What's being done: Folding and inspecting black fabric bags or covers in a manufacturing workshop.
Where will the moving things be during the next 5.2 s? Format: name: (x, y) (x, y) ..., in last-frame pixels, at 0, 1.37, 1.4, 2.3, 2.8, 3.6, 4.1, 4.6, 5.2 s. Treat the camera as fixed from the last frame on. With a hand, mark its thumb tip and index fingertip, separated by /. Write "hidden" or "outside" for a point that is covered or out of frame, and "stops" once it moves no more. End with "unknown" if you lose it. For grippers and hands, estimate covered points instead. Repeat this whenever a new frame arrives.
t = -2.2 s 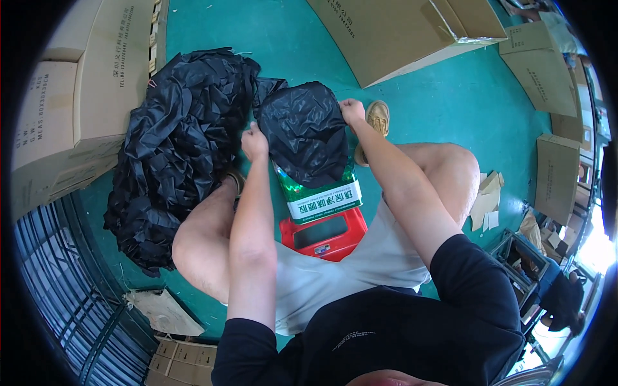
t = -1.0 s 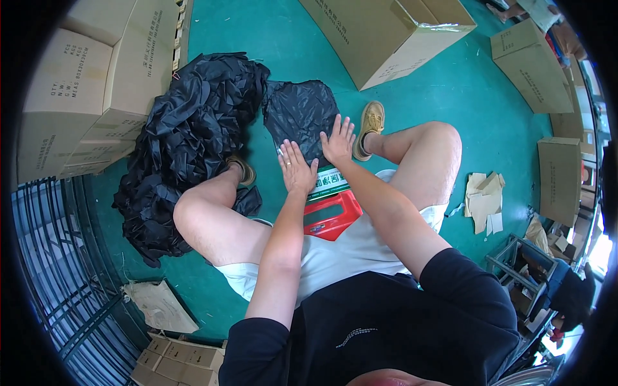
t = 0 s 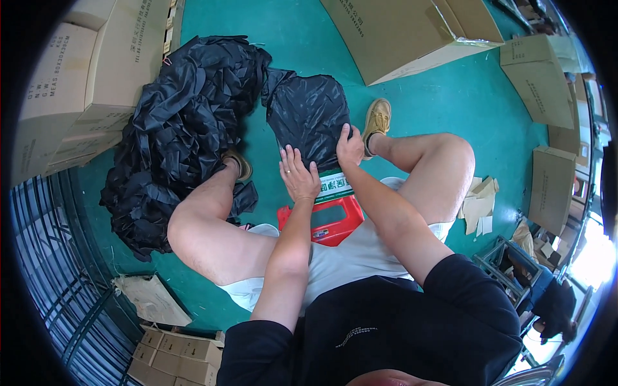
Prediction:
black fabric cover: hidden hidden hidden hidden (195, 89) (305, 91) (304, 98) (291, 105) (306, 104)
left hand: (313, 164)/(296, 150) (304, 124)/(274, 103) (305, 124)/(275, 103) (200, 129)/(197, 134) (179, 95)/(183, 101) (259, 109)/(271, 108) (271, 73)/(279, 76) (253, 69)/(282, 73) (260, 80)/(273, 80)
right hand: (344, 126)/(353, 127) (329, 111)/(345, 95) (323, 109)/(338, 90) (325, 87)/(326, 62) (314, 112)/(306, 83) (332, 78)/(312, 52) (334, 69)/(312, 51) (296, 114)/(298, 69) (338, 77)/(328, 74)

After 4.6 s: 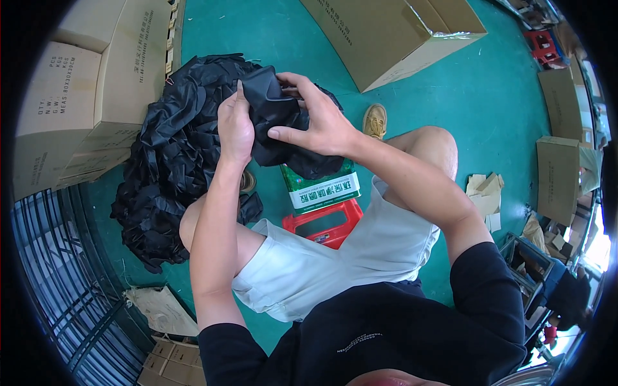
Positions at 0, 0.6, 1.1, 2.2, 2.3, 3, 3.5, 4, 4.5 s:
black fabric cover: (277, 114) (291, 112) (301, 121) (283, 120) (286, 127) (290, 110) (302, 105) (283, 103) (319, 179)
left hand: (242, 84)/(268, 86) (247, 94)/(260, 92) (242, 108)/(256, 89) (219, 85)/(248, 88) (222, 87)/(250, 92) (200, 93)/(227, 76) (210, 83)/(242, 76) (184, 86)/(221, 78) (237, 177)/(248, 176)
right hand: (282, 122)/(281, 81) (317, 84)/(309, 82) (340, 73)/(311, 84) (320, 112)/(312, 97) (320, 121)/(314, 102) (333, 67)/(316, 66) (374, 44)/(347, 35) (360, 43)/(340, 52) (388, 150)/(384, 138)

